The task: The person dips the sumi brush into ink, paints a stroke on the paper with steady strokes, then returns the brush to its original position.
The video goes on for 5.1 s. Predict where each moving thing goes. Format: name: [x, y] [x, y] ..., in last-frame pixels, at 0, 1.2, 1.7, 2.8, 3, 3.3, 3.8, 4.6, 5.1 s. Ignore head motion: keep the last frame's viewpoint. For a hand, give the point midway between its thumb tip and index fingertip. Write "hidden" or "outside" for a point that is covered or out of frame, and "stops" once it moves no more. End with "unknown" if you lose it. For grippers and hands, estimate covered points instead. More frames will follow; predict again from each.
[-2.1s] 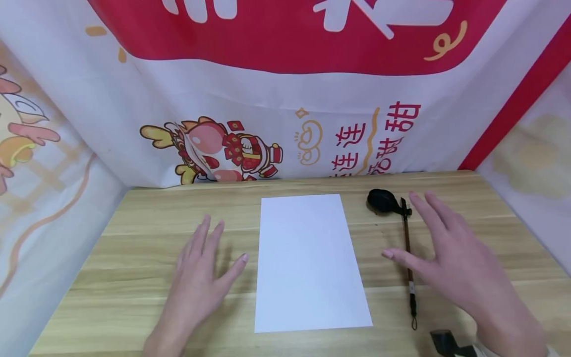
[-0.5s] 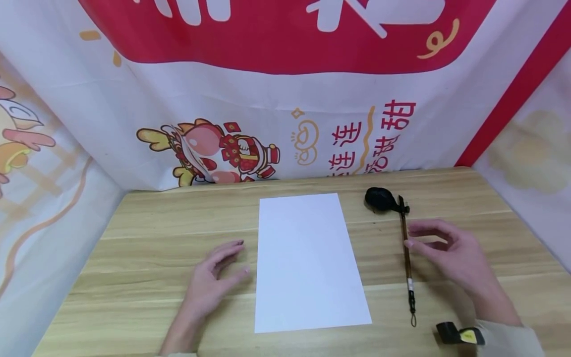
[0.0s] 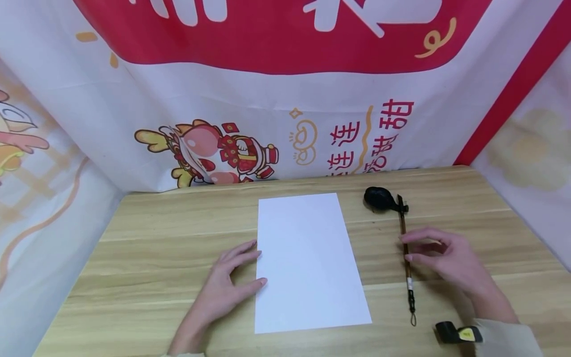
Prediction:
brown-handled sumi brush: [406, 253] [406, 253] [403, 253] [415, 234] [414, 231] [411, 227] [411, 216] [405, 185] [409, 168]
right hand: [397, 247] [398, 257] [397, 261] [408, 237] [407, 233] [403, 228] [402, 216] [402, 184] [407, 160]

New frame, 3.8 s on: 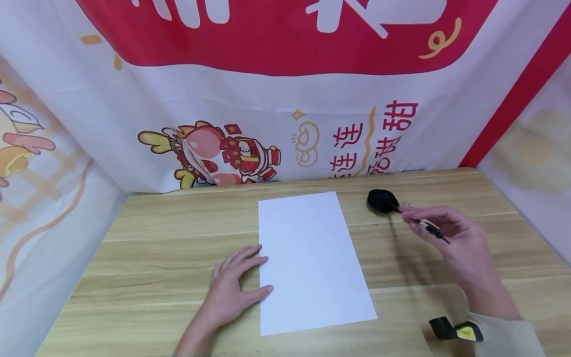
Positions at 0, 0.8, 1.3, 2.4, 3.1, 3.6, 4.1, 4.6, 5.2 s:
brown-handled sumi brush: [415, 219] [409, 188] [413, 170] [421, 175] [417, 173] [416, 172] [419, 173] [425, 174] [428, 170]
right hand: [405, 219] [405, 187] [411, 162] [419, 163] [412, 163] [412, 161] [417, 162] [421, 162] [428, 157]

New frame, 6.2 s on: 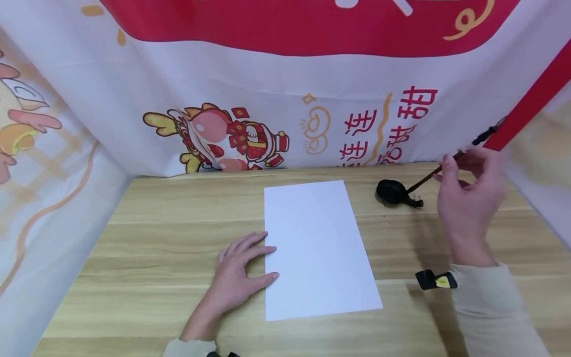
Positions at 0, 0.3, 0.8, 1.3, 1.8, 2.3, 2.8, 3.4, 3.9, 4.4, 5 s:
brown-handled sumi brush: [448, 163] [456, 161] [445, 163] [447, 159] [452, 158] [458, 155] [444, 158] [441, 160] [450, 157] [438, 161] [436, 159]
right hand: [450, 147] [461, 147] [448, 148] [452, 144] [456, 143] [459, 141] [446, 146] [444, 146] [453, 143] [437, 147] [437, 146]

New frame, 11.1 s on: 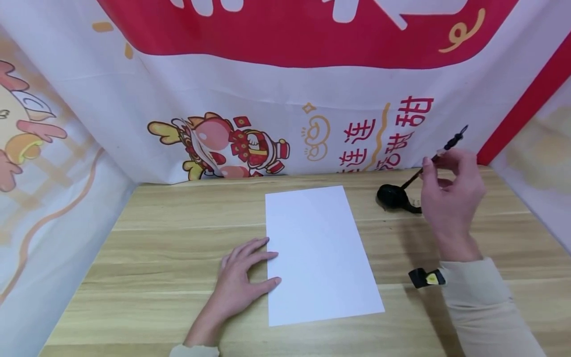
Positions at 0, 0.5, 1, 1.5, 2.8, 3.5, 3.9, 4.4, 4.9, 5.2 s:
brown-handled sumi brush: [430, 164] [442, 161] [435, 164] [430, 164] [439, 159] [354, 172] [338, 190] [322, 198] [311, 200] [307, 202]
right hand: [428, 151] [439, 148] [433, 151] [430, 151] [436, 146] [351, 164] [336, 184] [320, 193] [309, 195] [306, 197]

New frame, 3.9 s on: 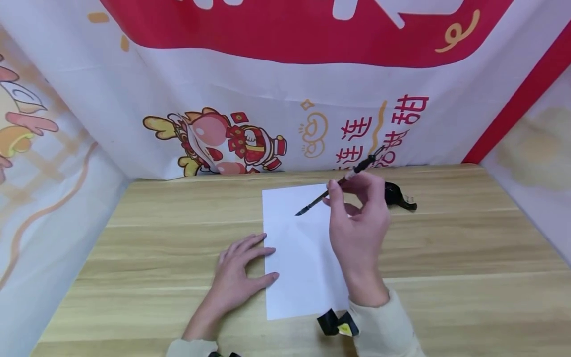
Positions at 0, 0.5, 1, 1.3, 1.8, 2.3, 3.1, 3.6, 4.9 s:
brown-handled sumi brush: [336, 186] [321, 194] [309, 197] [306, 198] [302, 201] stops
right hand: [335, 180] [318, 189] [308, 191] [304, 193] [299, 196] stops

